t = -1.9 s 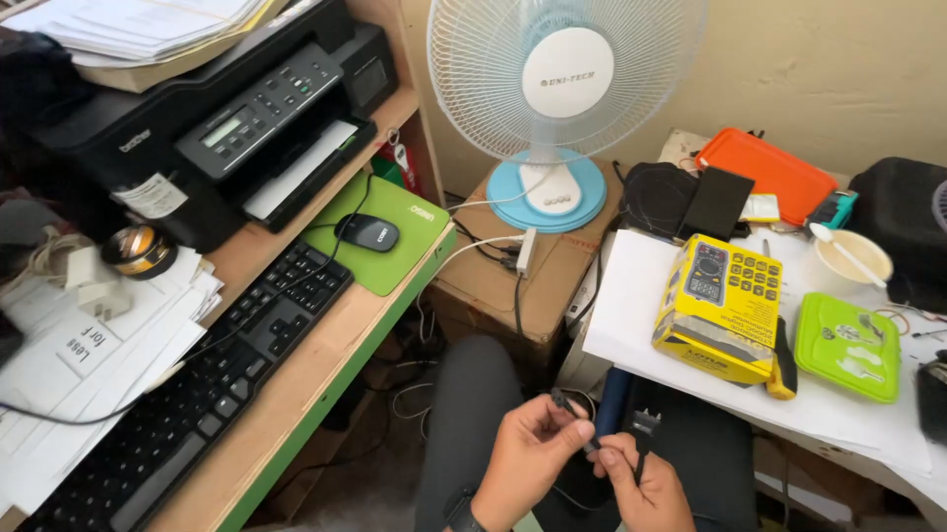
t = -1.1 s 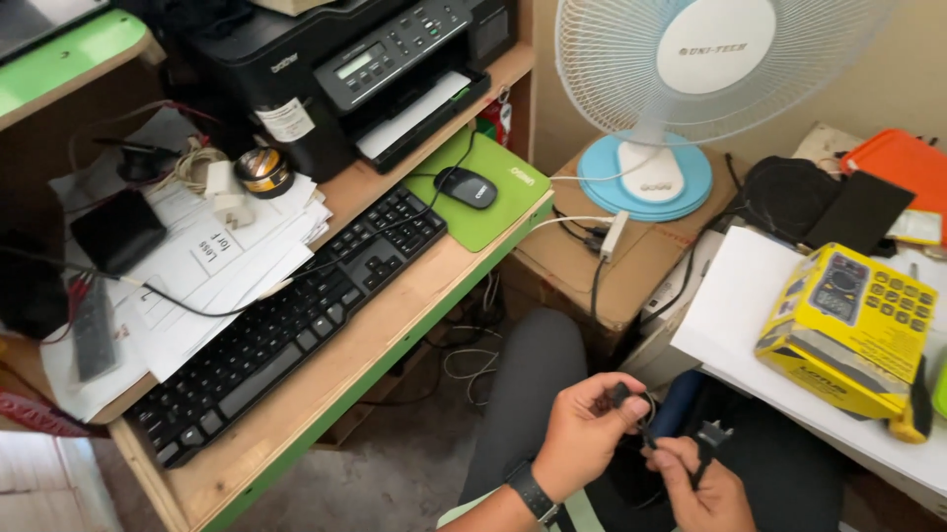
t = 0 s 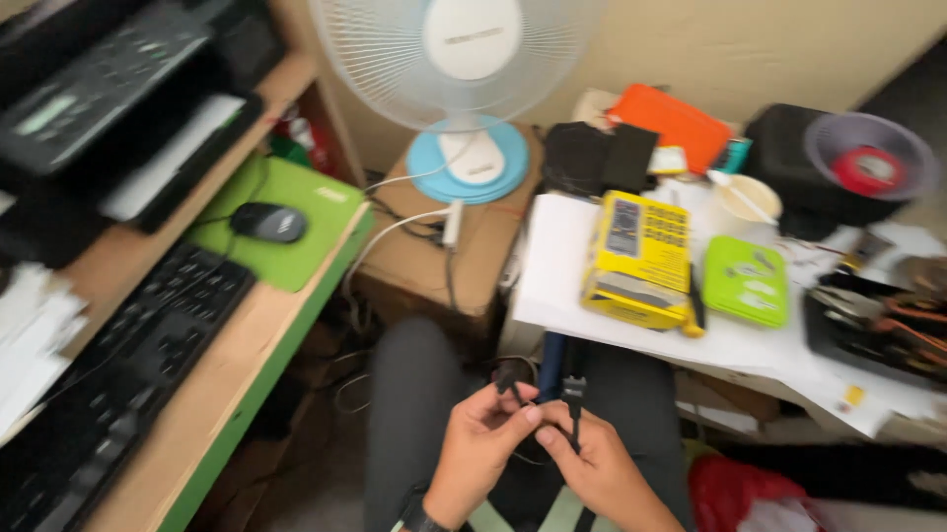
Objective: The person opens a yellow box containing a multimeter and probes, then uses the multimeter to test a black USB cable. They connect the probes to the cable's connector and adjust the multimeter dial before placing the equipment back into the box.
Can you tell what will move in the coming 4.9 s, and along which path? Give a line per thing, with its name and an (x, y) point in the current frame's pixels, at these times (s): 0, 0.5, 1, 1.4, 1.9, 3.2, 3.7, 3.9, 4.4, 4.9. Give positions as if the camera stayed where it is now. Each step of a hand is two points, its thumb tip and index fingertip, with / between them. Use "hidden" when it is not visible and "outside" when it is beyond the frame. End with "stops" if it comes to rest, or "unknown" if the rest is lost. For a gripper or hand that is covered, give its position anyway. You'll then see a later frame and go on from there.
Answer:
black power cable with plug: (530, 402) (569, 391) (557, 391) (557, 392) (549, 403) (512, 315) (508, 312) (511, 318) (519, 324) (535, 328)
yellow cardboard box: (639, 259) (639, 259) (639, 259) (639, 259) (639, 259) (643, 250) (600, 268) (591, 269) (609, 274) (615, 279)
left hand: (537, 409)/(537, 394) (579, 393)/(571, 389) (557, 383)/(567, 388) (562, 398)/(570, 383) (558, 402)/(558, 407) (568, 323)/(560, 303) (553, 307)/(541, 291) (560, 312)/(545, 300) (564, 309)/(542, 297) (587, 333)/(567, 301)
right hand: (541, 427)/(524, 421) (591, 430)/(586, 420) (580, 425)/(574, 413) (586, 423)/(577, 409) (592, 415)/(577, 401) (574, 300)/(612, 262) (594, 321)/(610, 296) (599, 338)/(600, 298) (623, 346)/(631, 302) (678, 303)/(670, 274)

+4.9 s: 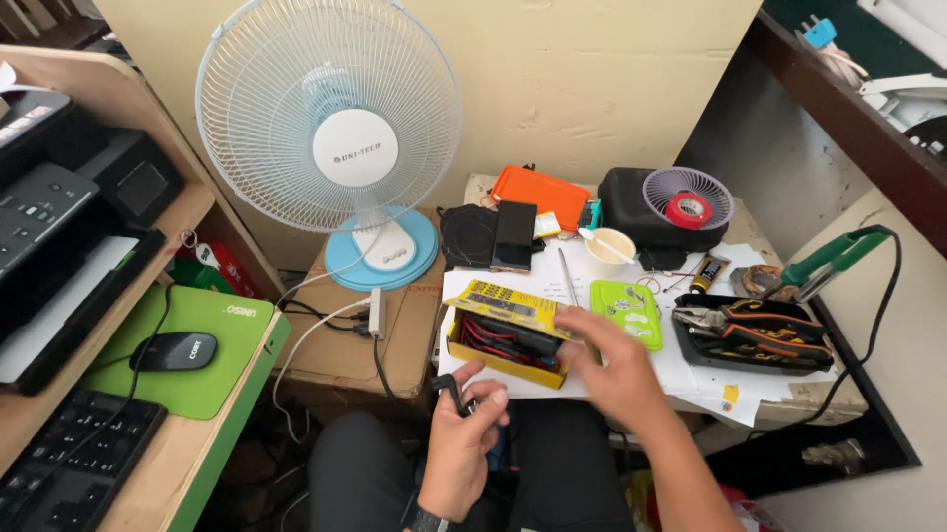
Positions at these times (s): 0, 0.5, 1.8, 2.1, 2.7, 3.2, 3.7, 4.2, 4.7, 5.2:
black power cable with plug: (456, 396) (459, 408) (487, 356) (508, 331) (500, 322) (473, 377) (458, 374) (461, 377) (464, 379) (454, 384)
gray digital multimeter: (518, 335) (518, 335) (522, 311) (546, 314) (566, 323) (633, 299) (628, 307) stops
red and black test probe leads: (491, 344) (491, 344) (491, 344) (491, 344) (491, 344) (491, 344) (491, 344) (477, 316) (502, 298) (539, 293)
left hand: (501, 390)/(482, 364) (504, 409)/(486, 388) (510, 350)/(502, 316) (535, 332)/(533, 290) (548, 327)/(537, 289) (508, 370)/(505, 369) (490, 368)/(482, 361) (488, 370)/(483, 365) (490, 373)/(485, 366) (486, 379)/(476, 368)
right hand: (568, 347)/(556, 323) (574, 240)/(603, 199) (549, 311)/(553, 303) (558, 316)/(564, 303) (565, 379)/(567, 297) (615, 317)/(637, 289) (582, 327)/(577, 309) (475, 342)/(474, 313) (507, 283)/(498, 287) (548, 244)/(532, 242)

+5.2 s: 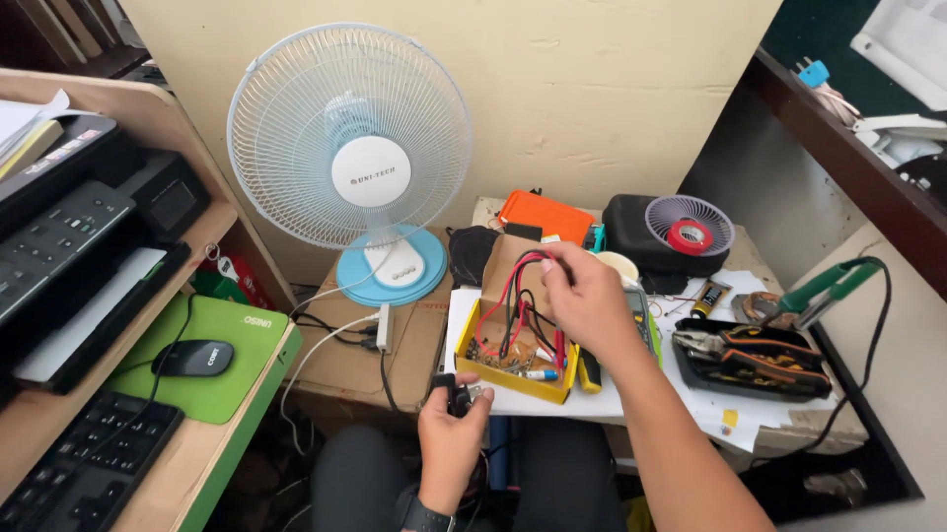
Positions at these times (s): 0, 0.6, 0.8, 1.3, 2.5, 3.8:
black power cable with plug: (456, 396) (428, 413) (456, 440) (312, 415) (488, 486) (614, 367)
red and black test probe leads: (533, 307) (582, 483) (563, 531) (540, 478) (538, 525) (684, 372)
left hand: (487, 393)/(478, 381) (458, 396)/(472, 391) (507, 443)/(506, 396) (344, 386)/(345, 402) (530, 498)/(531, 475) (625, 365)/(625, 352)
right hand: (549, 263)/(534, 260) (590, 351)/(570, 348) (582, 388)/(559, 388) (700, 463)/(690, 472) (540, 499)/(532, 468) (672, 362)/(665, 348)

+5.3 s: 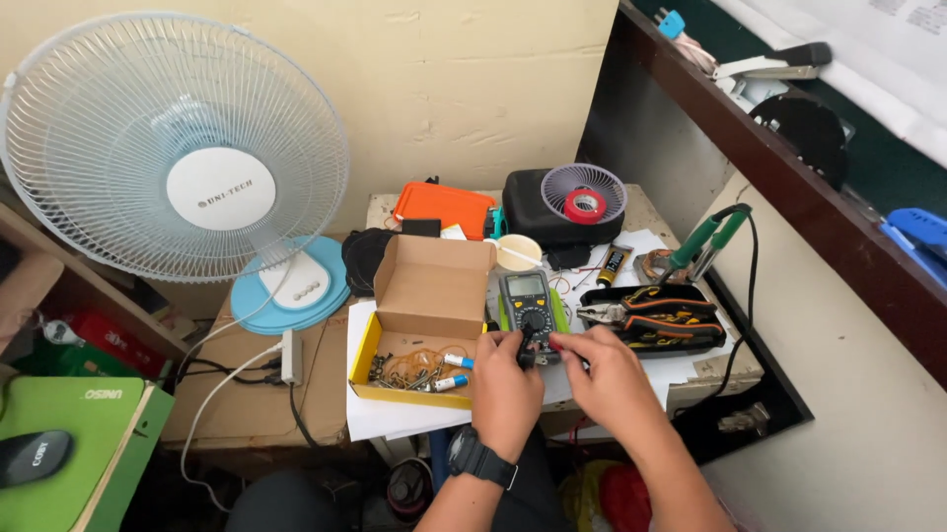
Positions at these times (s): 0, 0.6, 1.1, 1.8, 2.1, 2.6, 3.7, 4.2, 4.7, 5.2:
black power cable with plug: (528, 352) (524, 353) (525, 353) (527, 350) (509, 404) outside (593, 528) (612, 503) (488, 425) (476, 440)
red and black test probe leads: (570, 381) (557, 381) (549, 376) (551, 381) (580, 402) (580, 402) (598, 465) (678, 505) (617, 510) (623, 493)
left hand: (525, 359)/(522, 333) (515, 373)/(518, 332) (517, 371)/(524, 336) (519, 370)/(523, 334) (523, 401)/(522, 383) outside (607, 511)/(632, 486) (635, 507)/(633, 494) (509, 418)/(502, 418) (496, 433)/(482, 446)
right hand: (567, 355)/(551, 336) (553, 345)/(543, 327) (545, 351)/(541, 342) (556, 362)/(540, 341) (619, 411)/(612, 382) (619, 469)/(607, 457) (623, 488)/(627, 475) outside/(654, 512) outside outside

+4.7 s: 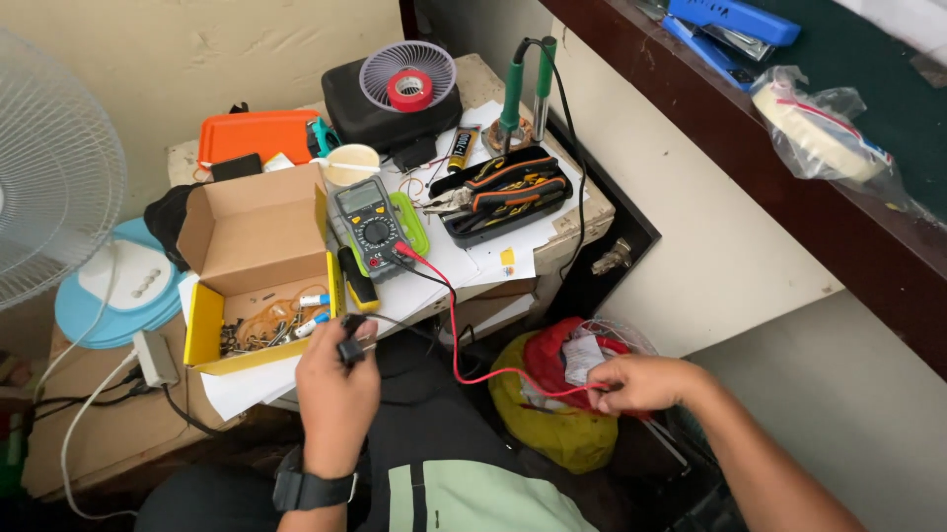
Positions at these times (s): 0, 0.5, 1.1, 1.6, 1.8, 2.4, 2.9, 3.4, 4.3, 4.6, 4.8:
black power cable with plug: (352, 343) (346, 361) (421, 385) (373, 399) (386, 422) (310, 406) (402, 440) (236, 449) (314, 473) (304, 474) (305, 458)
red and black test probe leads: (496, 372) (497, 356) (542, 301) (475, 406) (474, 431) (478, 420) (476, 434) (382, 417) (358, 484) (373, 453) (395, 401)
left hand: (370, 329)/(366, 331) (364, 347)/(356, 364) (440, 372)/(404, 315) (419, 379)/(412, 373) (429, 387)/(435, 403) (339, 369)/(358, 385) (447, 418)/(452, 449) (263, 408)/(299, 422) (342, 435)/(356, 445) (327, 441)/(351, 418) (318, 430)/(302, 383)
right hand: (603, 408)/(599, 410) (590, 368)/(590, 388) (667, 306)/(636, 286) (558, 393)/(538, 405) (536, 422)/(514, 403) (584, 371)/(557, 368) (469, 434)/(453, 377) (523, 352)/(515, 357) (396, 405)/(364, 386) (400, 365)/(388, 354) (435, 345)/(438, 323)

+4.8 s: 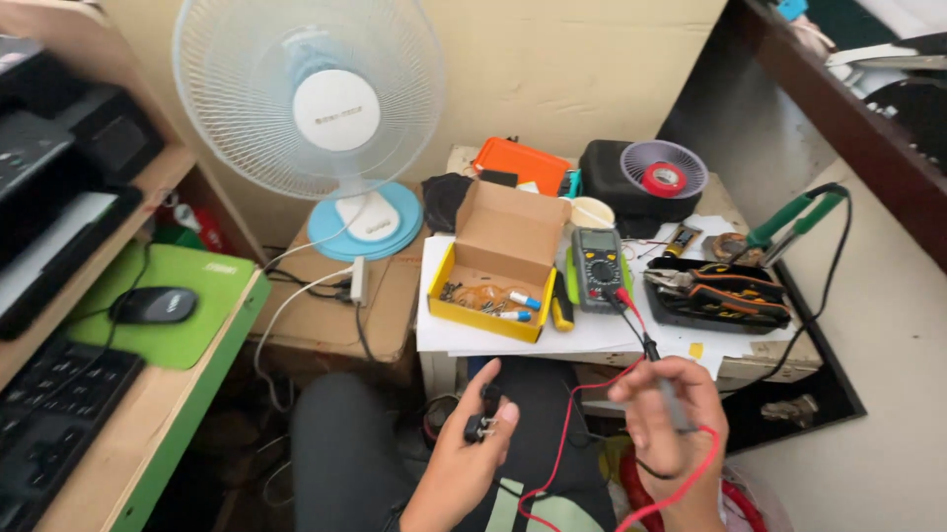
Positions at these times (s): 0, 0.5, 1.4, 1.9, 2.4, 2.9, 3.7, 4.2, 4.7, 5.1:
black power cable with plug: (479, 421) (469, 427) (588, 330) (588, 329) (588, 328) (587, 329) (582, 332) (579, 330) (565, 370) (505, 412)
red and black test probe leads: (658, 406) (711, 370) (605, 320) (610, 320) (609, 321) (610, 323) (612, 322) (619, 326) (684, 389) (649, 434)
left hand: (509, 404)/(496, 363) (505, 412)/(497, 372) (570, 339)/(572, 294) (570, 337)/(573, 293) (570, 337)/(573, 292) (570, 340)/(572, 292) (565, 341)/(568, 295) (566, 341)/(567, 293) (584, 375)/(590, 330) (533, 411)/(533, 367)
right hand: (650, 389)/(656, 374) (715, 346)/(703, 329) (601, 278)/(605, 277) (603, 278)/(600, 273) (622, 279)/(598, 277) (613, 279)/(598, 279) (617, 272)/(613, 279) (616, 267)/(611, 277) (678, 379)/(673, 345) (657, 436)/(633, 416)

